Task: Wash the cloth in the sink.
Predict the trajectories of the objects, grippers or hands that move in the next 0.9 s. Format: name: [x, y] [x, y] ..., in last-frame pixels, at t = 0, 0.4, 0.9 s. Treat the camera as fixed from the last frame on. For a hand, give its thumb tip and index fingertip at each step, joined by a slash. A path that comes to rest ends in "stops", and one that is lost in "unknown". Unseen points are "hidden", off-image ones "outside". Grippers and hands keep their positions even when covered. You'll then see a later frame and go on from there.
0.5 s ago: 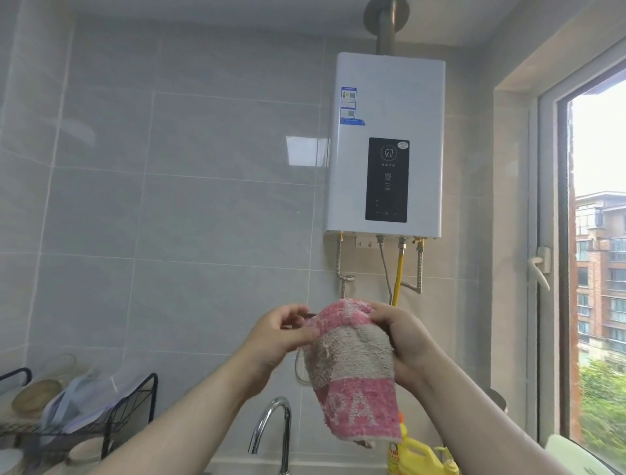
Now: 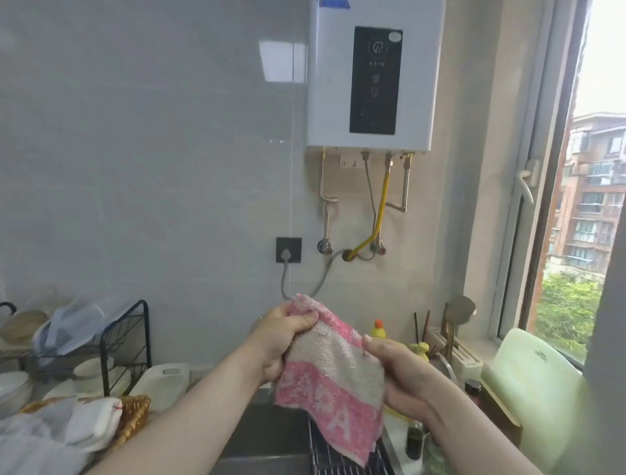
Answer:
pink and white striped cloth: [331, 377] outside outside
left hand: [320, 318]/[319, 312] [331, 456]/[330, 440] outside
right hand: [355, 339]/[338, 349] [382, 456]/[381, 442] outside

